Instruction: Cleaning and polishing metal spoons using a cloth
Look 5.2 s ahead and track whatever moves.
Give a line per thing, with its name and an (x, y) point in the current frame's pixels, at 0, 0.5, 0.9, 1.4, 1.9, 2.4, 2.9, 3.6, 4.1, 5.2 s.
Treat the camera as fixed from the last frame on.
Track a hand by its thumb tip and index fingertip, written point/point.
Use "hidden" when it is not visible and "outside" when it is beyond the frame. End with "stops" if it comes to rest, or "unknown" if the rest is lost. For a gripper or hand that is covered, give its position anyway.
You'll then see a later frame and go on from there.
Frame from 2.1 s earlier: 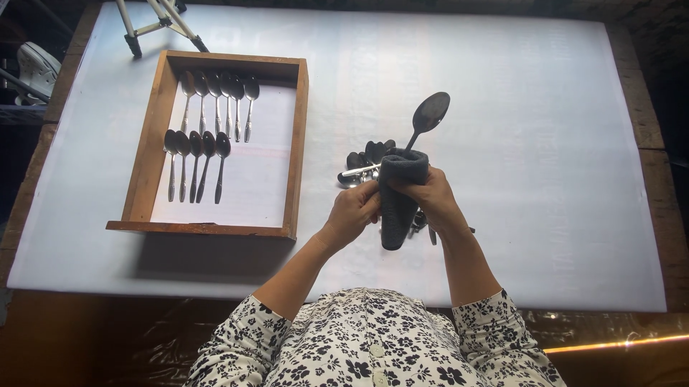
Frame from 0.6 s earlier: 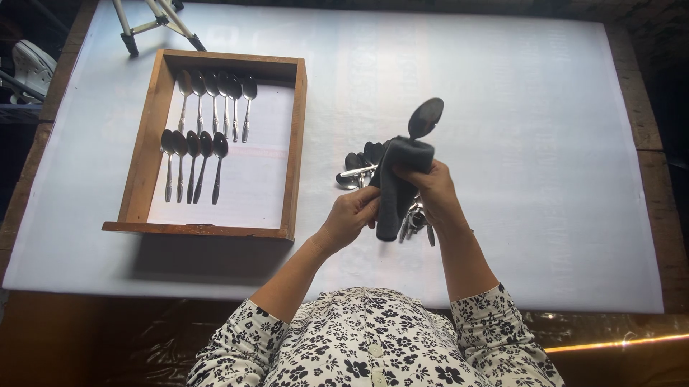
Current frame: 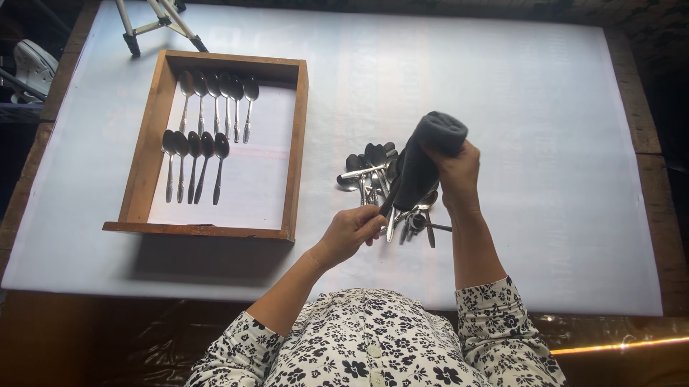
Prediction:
dark gray cloth: (425, 154) (436, 151) (409, 174) (438, 151) (422, 167) (412, 173) (439, 153) (435, 161) (412, 174) (433, 162)
right hand: (421, 141)/(429, 136) (434, 131)/(443, 121) (402, 158)/(406, 153) (437, 139)/(445, 133) (423, 153)/(430, 147) (413, 158)/(418, 156) (439, 135)/(446, 125) (430, 147)/(440, 140) (414, 160)/(418, 156) (429, 143)/(438, 139)

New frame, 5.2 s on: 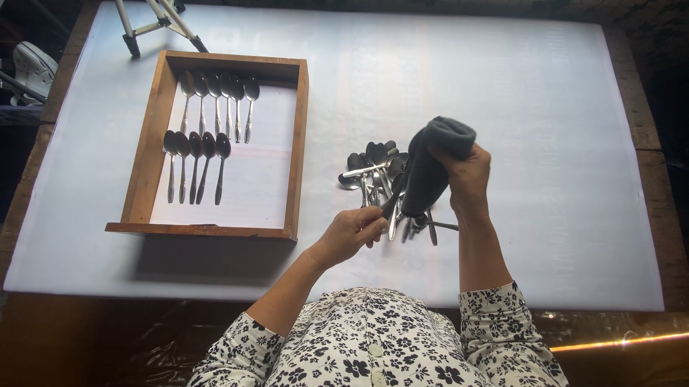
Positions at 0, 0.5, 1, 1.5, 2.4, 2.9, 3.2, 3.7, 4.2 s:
dark gray cloth: (433, 160) (417, 169) (441, 153) (403, 189) (421, 162) (420, 163) (424, 161) (422, 166) (413, 166)
metal spoon: (410, 175) (409, 176) (416, 178) (405, 154) (407, 178) stops
left hand: (386, 219)/(384, 228) (387, 221)/(383, 231) (391, 222)/(386, 234) (387, 203)/(385, 213) (389, 220)/(399, 213) (393, 206)/(397, 213) (392, 207)/(395, 216) (395, 213)/(397, 224) (390, 210)/(392, 221)
right hand: (428, 141)/(437, 137) (414, 155)/(423, 151) (441, 140)/(448, 137) (397, 177)/(400, 171) (421, 149)/(430, 143) (411, 151)/(432, 139) (431, 150)/(435, 143) (428, 147)/(439, 146) (401, 165)/(429, 140)

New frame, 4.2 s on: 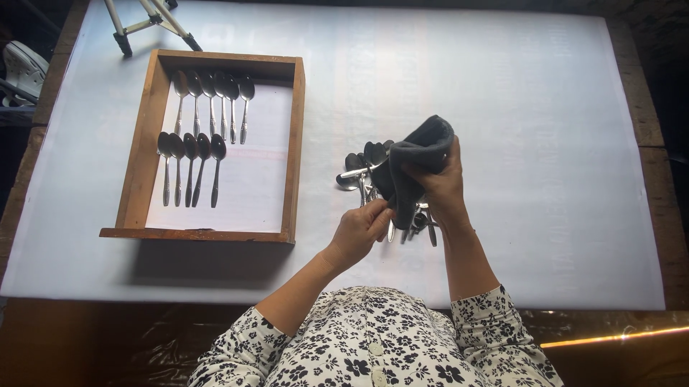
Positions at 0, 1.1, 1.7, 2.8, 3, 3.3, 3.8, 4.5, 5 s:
dark gray cloth: (411, 164) (409, 166) (429, 156) (411, 169) (424, 162) (433, 153) (432, 158) (417, 155) (425, 154)
metal spoon: (409, 178) (404, 175) (411, 178) (407, 177) (408, 178) (409, 178) (410, 180) (392, 178) (361, 169)
left hand: (389, 209)/(391, 220) (384, 205)/(386, 214) (390, 208)/(394, 217) (388, 206)/(390, 215) (389, 210)/(391, 219) (387, 207)/(390, 217) (386, 210)/(391, 219) (360, 218)/(363, 213) (341, 208)/(343, 203)
right hand: (399, 164)/(427, 138) (414, 154)/(418, 145) (428, 138)/(441, 135) (407, 157)/(419, 149) (419, 149)/(432, 143) (438, 140)/(446, 131) (429, 148)/(440, 139) (417, 145)/(427, 140) (427, 141)/(438, 139)

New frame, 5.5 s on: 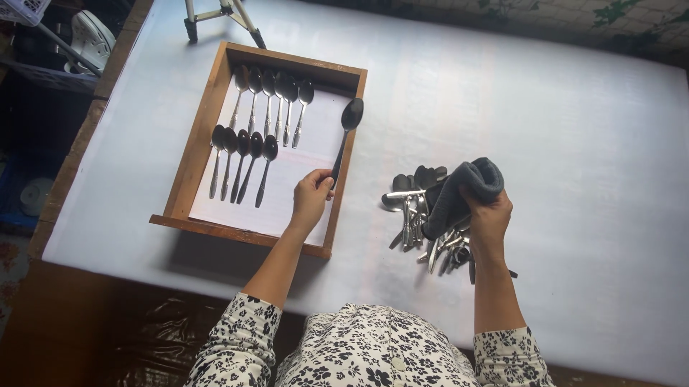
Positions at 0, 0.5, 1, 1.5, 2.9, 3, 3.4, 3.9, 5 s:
dark gray cloth: (460, 193) (458, 189) (455, 188) (457, 187) (492, 206) (491, 204) (481, 197) (450, 204) (479, 182)
metal spoon: (343, 144) (320, 124) (315, 112) (314, 110) (309, 104) stops
metal spoon: (417, 192) (417, 192) (417, 192) (417, 192) (414, 182) (414, 181) (417, 183) (446, 213) (456, 206)
left hand: (331, 179)/(333, 175) (313, 155)/(315, 152) (309, 146)/(308, 142) (308, 148)/(310, 137) (386, 192)/(388, 191) (388, 195)/(388, 193) (393, 207)/(397, 207) (413, 235)/(417, 237) (419, 237)/(422, 237)
right hand: (459, 184)/(472, 176) (458, 179)/(473, 170) (454, 179)/(469, 170) (455, 180)/(469, 172) (495, 197)/(510, 190) (494, 196)/(509, 188) (490, 189)/(495, 182) (452, 196)/(463, 185) (481, 170)/(493, 171)

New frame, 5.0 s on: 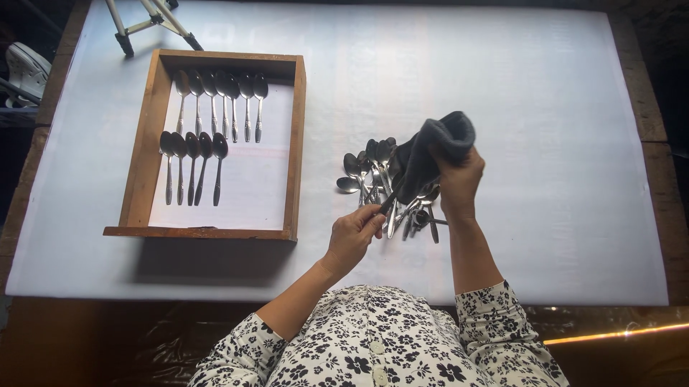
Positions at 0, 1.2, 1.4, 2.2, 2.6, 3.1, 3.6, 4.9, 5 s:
dark gray cloth: (430, 152) (429, 147) (424, 152) (411, 170) (435, 145) (417, 166) (404, 168) (421, 148) (409, 161)
right hand: (428, 141)/(440, 139) (428, 137)/(439, 139) (420, 143)/(430, 142) (408, 160)/(415, 153) (439, 136)/(445, 136) (412, 152)/(422, 145) (403, 155)/(409, 151) (414, 134)/(423, 131) (404, 147)/(412, 143)

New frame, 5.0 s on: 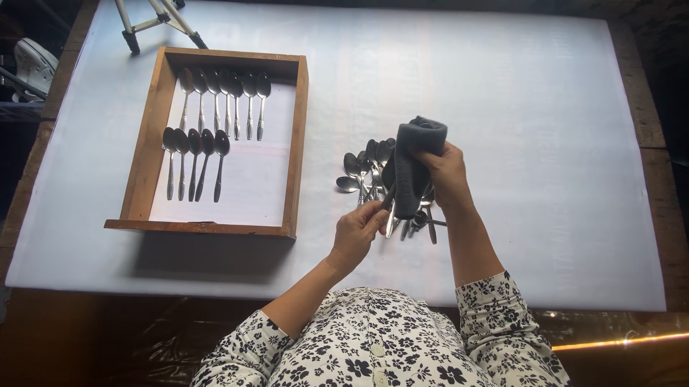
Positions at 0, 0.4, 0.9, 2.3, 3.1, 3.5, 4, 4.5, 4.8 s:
dark gray cloth: (411, 162) (424, 155) (409, 169) (433, 151) (433, 152) (413, 174) (429, 156) (425, 163) (431, 154)
right hand: (406, 148)/(414, 145) (417, 138)/(427, 138) (408, 153)/(414, 150) (432, 138)/(438, 136) (433, 139)/(438, 138) (410, 159)/(416, 154) (427, 143)/(432, 141) (421, 146)/(428, 143) (435, 141)/(439, 143)

